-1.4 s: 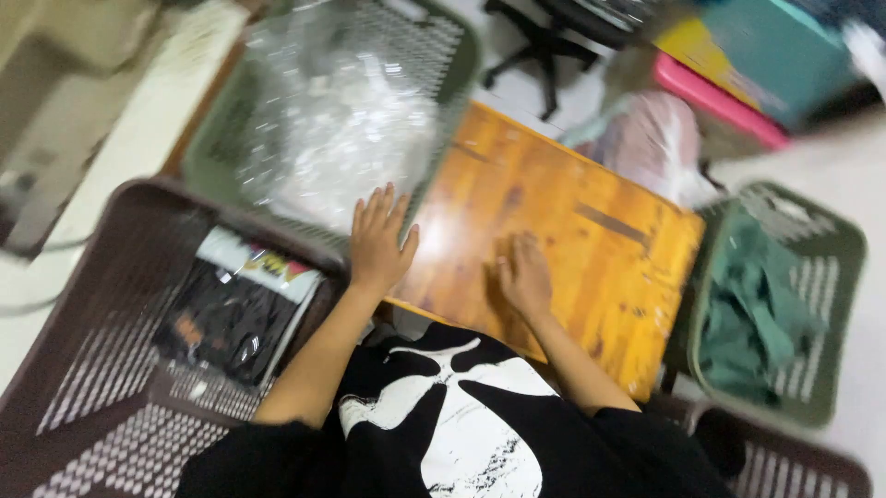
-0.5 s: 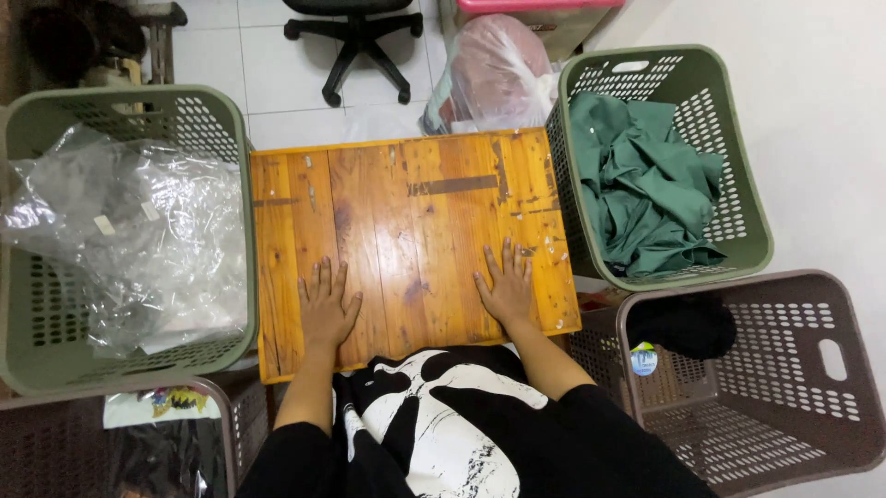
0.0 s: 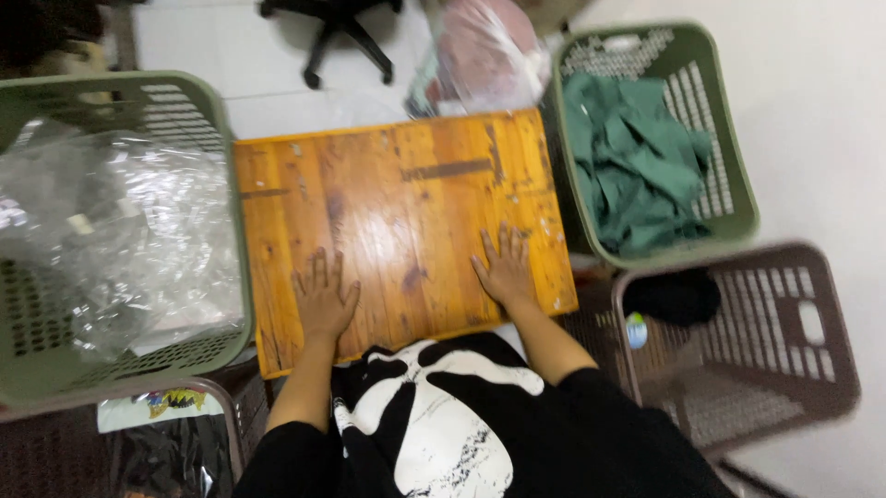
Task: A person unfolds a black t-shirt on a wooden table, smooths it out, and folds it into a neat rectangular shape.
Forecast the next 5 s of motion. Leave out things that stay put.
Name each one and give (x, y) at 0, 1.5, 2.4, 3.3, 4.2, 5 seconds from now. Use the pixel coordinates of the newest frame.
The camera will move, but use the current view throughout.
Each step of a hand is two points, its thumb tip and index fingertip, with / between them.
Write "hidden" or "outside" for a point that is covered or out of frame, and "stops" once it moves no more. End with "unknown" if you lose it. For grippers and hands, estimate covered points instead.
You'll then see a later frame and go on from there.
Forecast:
black t-shirt with yellow lettering: (671, 296) (669, 309) (726, 367) (447, 226) (411, 271) (411, 267)
left hand: (357, 284)/(340, 253) (688, 304)/(657, 285) (767, 302)/(739, 341) (405, 230)/(402, 209) (265, 312)/(294, 287) (276, 268)/(263, 273)
right hand: (472, 256)/(483, 231) (688, 324)/(655, 314) (813, 397)/(800, 367) (598, 192)/(575, 229) (498, 252)/(513, 252) (535, 225)/(541, 239)

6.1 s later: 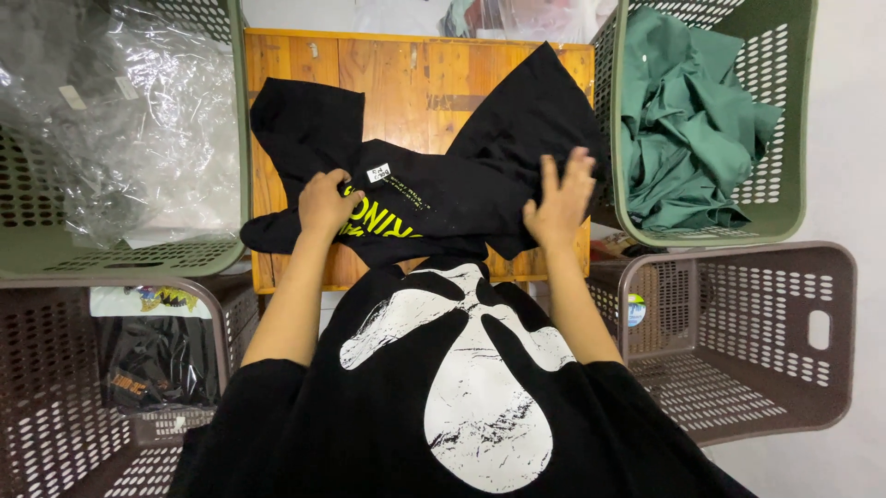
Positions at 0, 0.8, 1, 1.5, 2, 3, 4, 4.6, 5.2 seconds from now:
right hand: (533, 203)/(547, 157) (507, 211)/(507, 169) stops

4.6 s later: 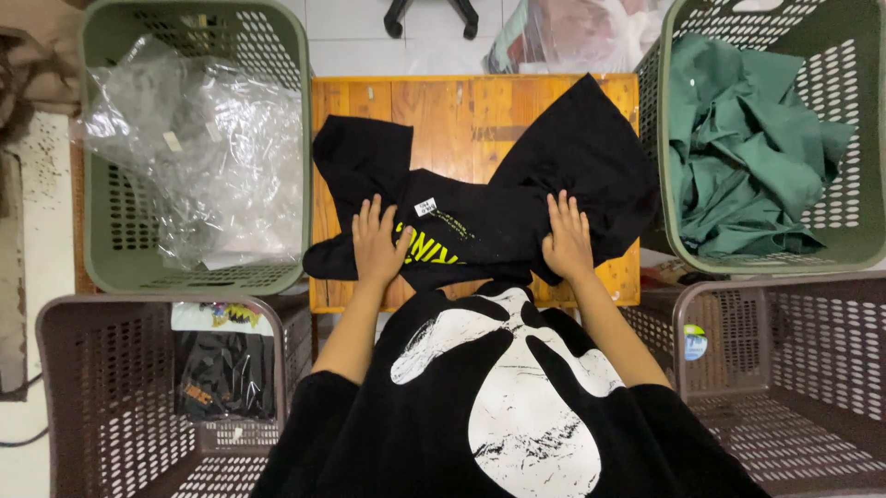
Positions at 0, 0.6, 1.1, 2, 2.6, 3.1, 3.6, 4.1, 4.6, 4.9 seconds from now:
black t-shirt with yellow lettering: (475, 221) (475, 221) (471, 227) (457, 158) (408, 232) (417, 224) (405, 174) (396, 179) (413, 204) (415, 199)
left hand: (410, 228)/(394, 208) (412, 231)/(396, 211) (401, 230)/(396, 213) (402, 236)/(415, 213) (310, 269)/(290, 271) (433, 265)/(444, 219) (506, 171)/(501, 131) (354, 114)/(363, 109) (313, 201)/(354, 201) (314, 164)/(351, 171)
right hand: (551, 238)/(550, 197) (553, 239)/(550, 198) (557, 238)/(569, 199) (537, 262)/(521, 238) (680, 267)/(681, 260) (551, 252)/(545, 246) (494, 250)/(474, 221) (506, 266)/(507, 239) (557, 231)/(549, 217) (576, 210)/(576, 201)

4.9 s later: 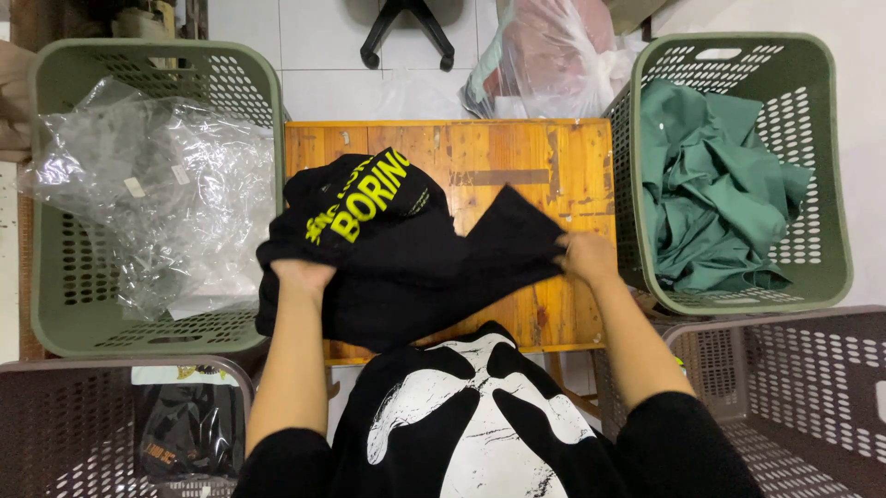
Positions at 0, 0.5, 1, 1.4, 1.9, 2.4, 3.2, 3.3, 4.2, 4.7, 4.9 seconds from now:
black t-shirt with yellow lettering: (395, 256) (457, 123) (445, 215) (441, 212) (423, 215) (436, 231) (415, 230) (415, 231) (434, 206) (420, 185) (417, 199)
left hand: (289, 225)/(328, 226) (276, 144)/(305, 161) (299, 278)/(309, 285) (335, 270)/(315, 270) (205, 291)/(197, 274) (235, 393)/(220, 391) (210, 262)/(196, 268) (247, 271)/(227, 302) (315, 268)/(271, 261) (189, 216)/(178, 207) (174, 241)/(157, 236)
right hand: (556, 260)/(556, 250) (729, 114)/(763, 91) (552, 329)/(539, 291) (564, 311)/(560, 267) (603, 313)/(591, 277) (597, 356)/(583, 319) (608, 297)/(617, 301) (610, 298)/(620, 303) (587, 280)/(622, 278) (696, 178)/(673, 162) (638, 212)/(673, 179)

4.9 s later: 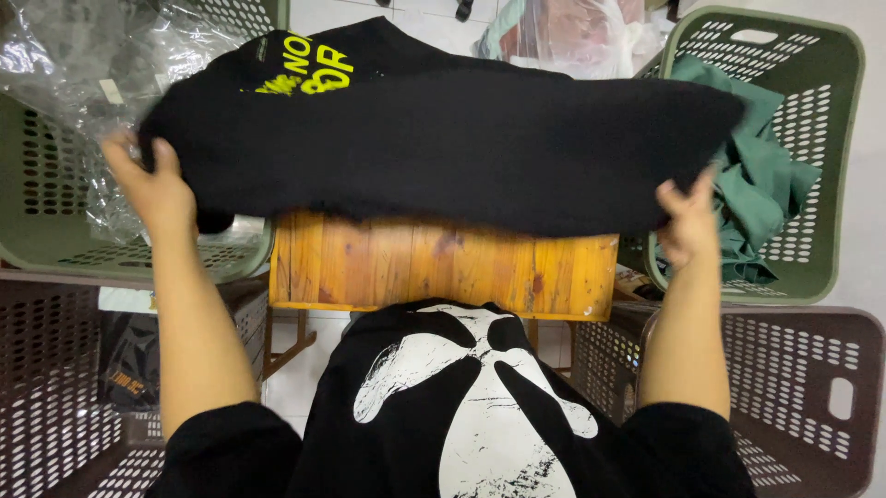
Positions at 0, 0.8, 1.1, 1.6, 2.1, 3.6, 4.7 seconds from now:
black t-shirt with yellow lettering: (436, 138) (434, 172) (417, 148) (466, 133) (442, 183) (432, 209) (450, 168)
left hand: (158, 151)/(139, 141) (313, 213)/(281, 206) (327, 205)/(299, 193) (265, 199)/(230, 161) (229, 234)/(224, 225) (189, 311)/(156, 350) (159, 180)/(154, 169)
right hand: (661, 183)/(701, 153) (510, 234)/(516, 232) (572, 98)/(579, 88) (765, 177)/(780, 167) (672, 262)/(671, 261) (667, 373)/(698, 388) (713, 216)/(711, 194)

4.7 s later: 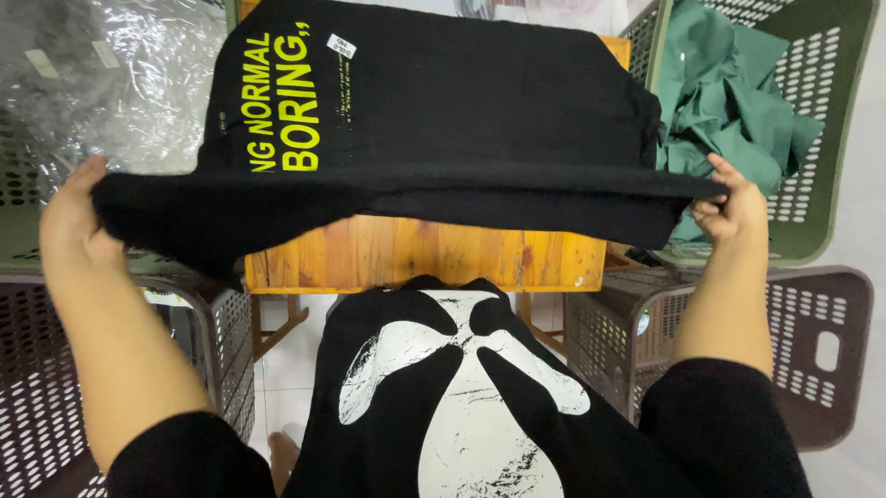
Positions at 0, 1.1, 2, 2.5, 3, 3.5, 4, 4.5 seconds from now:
black t-shirt with yellow lettering: (429, 138) (441, 135) (421, 166) (419, 160) (413, 159) (418, 158) (354, 152) (355, 147)
left hand: (105, 165)/(100, 152) (278, 223)/(265, 195) (188, 101)/(143, 67) (180, 224)/(162, 197) (150, 246)/(160, 259) (134, 224)/(141, 226) (82, 263)/(73, 253) (44, 243)/(34, 236)
right hand: (712, 180)/(712, 156) (530, 239)/(523, 214) (549, 278)/(543, 249) (548, 277)/(541, 248) (548, 277)/(541, 248) (551, 275)/(543, 247) (574, 261)/(610, 246) (572, 265)/(605, 277)

